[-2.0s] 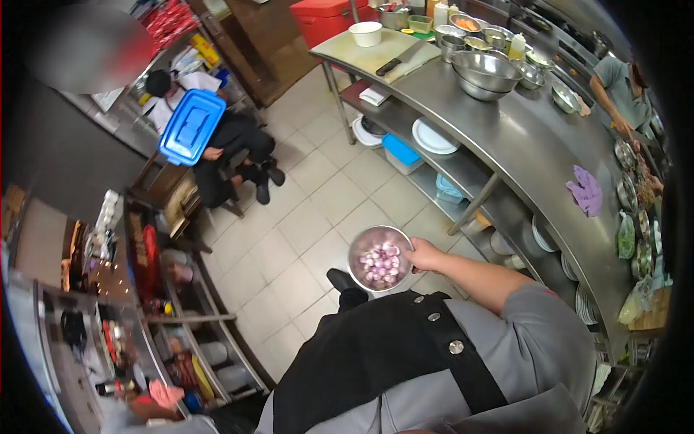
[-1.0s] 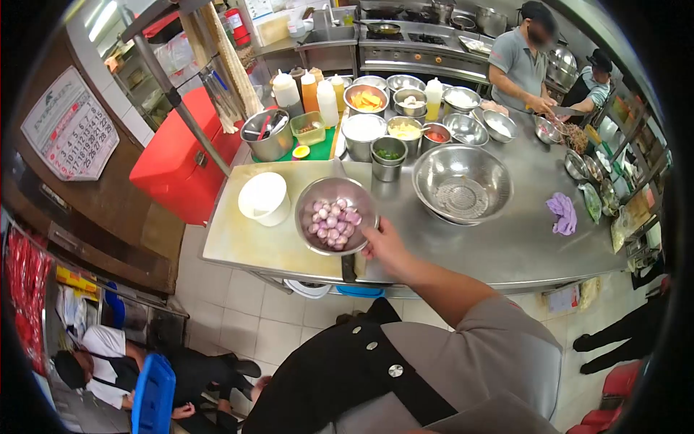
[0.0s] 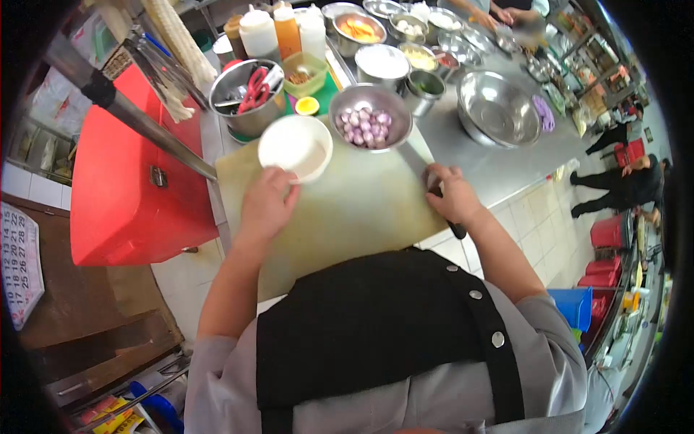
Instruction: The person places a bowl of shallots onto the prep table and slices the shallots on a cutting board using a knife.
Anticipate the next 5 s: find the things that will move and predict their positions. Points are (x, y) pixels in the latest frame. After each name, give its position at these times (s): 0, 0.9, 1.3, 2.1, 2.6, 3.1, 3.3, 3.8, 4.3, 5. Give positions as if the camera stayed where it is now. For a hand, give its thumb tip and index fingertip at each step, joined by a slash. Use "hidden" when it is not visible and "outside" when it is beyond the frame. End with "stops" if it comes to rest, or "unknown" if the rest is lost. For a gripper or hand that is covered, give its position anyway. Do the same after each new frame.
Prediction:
black-handled knife: (427, 182) (470, 218) (455, 207) (412, 202) (418, 212) (398, 205) (406, 209) (397, 207) (409, 210) (417, 211)
left hand: (297, 189)/(293, 178) (388, 119)/(380, 114) (394, 189)/(393, 181) (381, 214)/(382, 206) (381, 212)/(380, 207) (381, 211)/(381, 206) (380, 211)/(380, 207) (384, 212)/(381, 208) (388, 210)/(387, 206) (389, 211)/(389, 208)
right hand: (431, 196)/(432, 169) (492, 253)/(486, 239) (482, 244)/(477, 235) (452, 235)/(452, 227) (466, 239)/(464, 232) (447, 234)/(446, 229) (451, 236)/(451, 230) (441, 236)/(440, 230) (444, 240)/(442, 231) (456, 245)/(451, 235)

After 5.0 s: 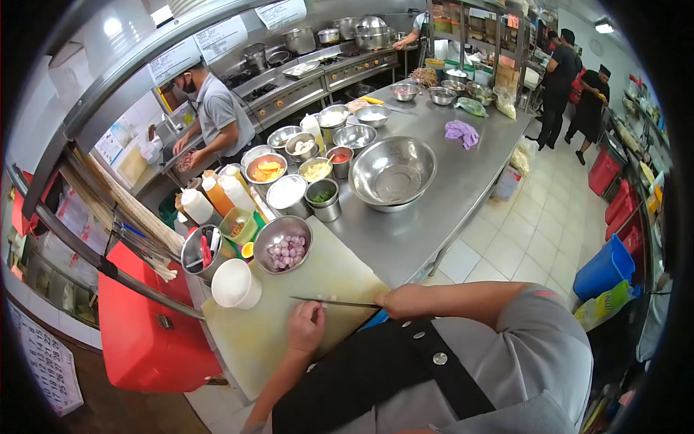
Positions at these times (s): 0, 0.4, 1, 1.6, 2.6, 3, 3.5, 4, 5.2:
black-handled knife: (338, 302) (333, 303) (340, 304) (336, 302) (340, 310) (341, 298) (348, 291) (340, 298) (335, 296)
peeled shallot: (320, 306) (316, 307) (309, 306) (301, 319) (298, 311) (298, 311) (298, 311) (298, 311) hidden
left hand: (320, 309)/(318, 307) (319, 310)/(317, 307) (317, 310)/(316, 309) (316, 309)/(315, 308) (295, 303)/(291, 299) (284, 262)/(280, 259) (311, 307)/(306, 301) (312, 307)/(309, 304) (314, 302)/(311, 299)

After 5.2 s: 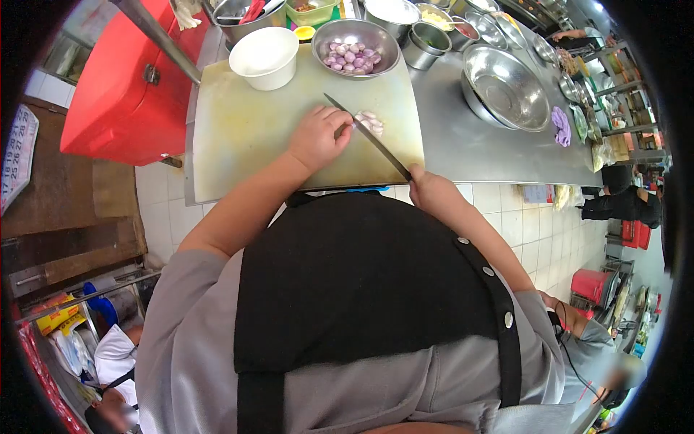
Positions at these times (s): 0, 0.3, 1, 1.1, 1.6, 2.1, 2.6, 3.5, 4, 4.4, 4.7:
black-handled knife: (371, 138) (370, 138) (380, 140) (380, 140) (380, 147) (371, 143) (372, 142) (372, 136) (383, 138) stops
left hand: (348, 128)/(348, 123) (347, 128)/(347, 124) (347, 131)/(343, 126) (346, 131)/(344, 125) (346, 134)/(347, 129) (348, 133)/(347, 130) (346, 132)/(346, 130) (343, 126)/(342, 122) (298, 75)/(289, 63) (374, 60)/(353, 58) (370, 69)/(355, 60)

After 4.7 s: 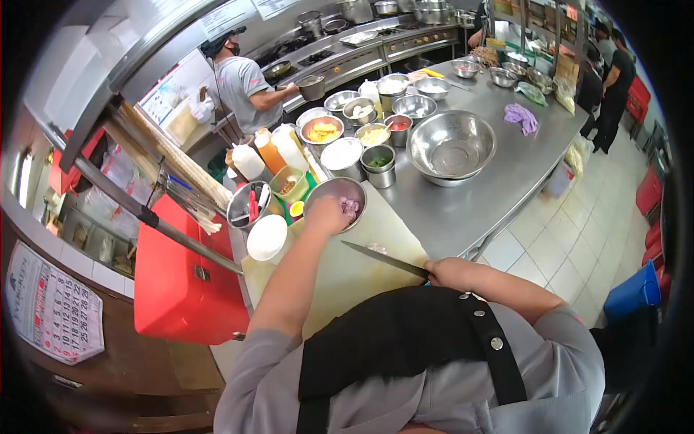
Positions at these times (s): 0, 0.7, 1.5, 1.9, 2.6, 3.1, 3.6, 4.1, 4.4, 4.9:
black-handled knife: (389, 260) (391, 260) (389, 263) (382, 268) (379, 268) (381, 270) (377, 269) stops
peeled shallot: hidden (335, 197) (359, 267) stops
left hand: (350, 215)/(338, 214) (337, 200)/(336, 192) (361, 273)/(359, 265) (357, 270)/(356, 263) (356, 270)/(355, 265) (355, 269)/(354, 266) (363, 268)/(359, 264) (358, 270)/(359, 265) stops
right hand: (429, 280)/(432, 277) (434, 275)/(433, 270) (433, 283)/(432, 276) (422, 296)/(422, 287) (421, 298)/(421, 290) (421, 298)/(423, 291) (411, 300)/(412, 293) (413, 301)/(411, 293) (419, 302)/(418, 295) (419, 301)/(416, 295)

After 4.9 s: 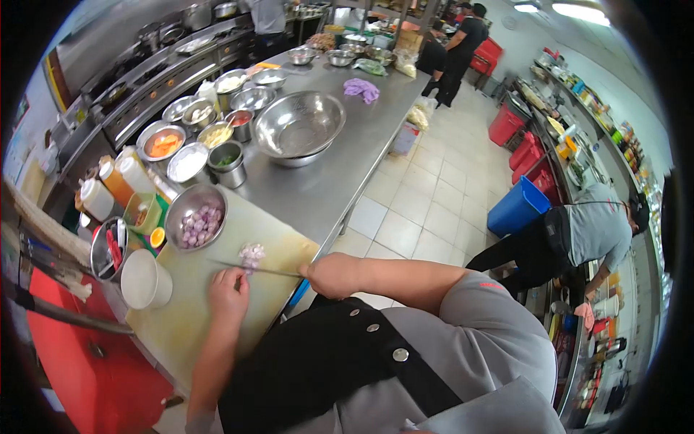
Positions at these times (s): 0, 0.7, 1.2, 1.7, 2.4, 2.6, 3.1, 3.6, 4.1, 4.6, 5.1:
left hand: (241, 278)/(240, 276) (240, 279)/(240, 277) (229, 274)/(227, 271) (197, 216)/(195, 214) (242, 275)/(238, 269) (236, 276)/(232, 272) (233, 271)/(229, 269) (239, 278)/(235, 273) (237, 280)/(235, 276) (239, 280)/(235, 278) (244, 282)/(240, 278)

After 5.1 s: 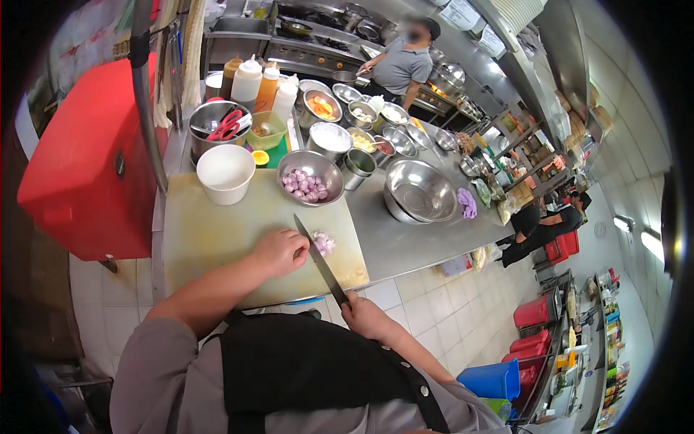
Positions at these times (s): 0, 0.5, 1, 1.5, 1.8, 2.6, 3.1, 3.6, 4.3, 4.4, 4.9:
left hand: (303, 254)/(303, 249) (307, 254)/(305, 249) (306, 253)/(305, 250) (305, 253)/(305, 250) (305, 253)/(304, 250) (294, 197)/(293, 192) (302, 186)/(301, 179) (296, 253)/(294, 242) stops

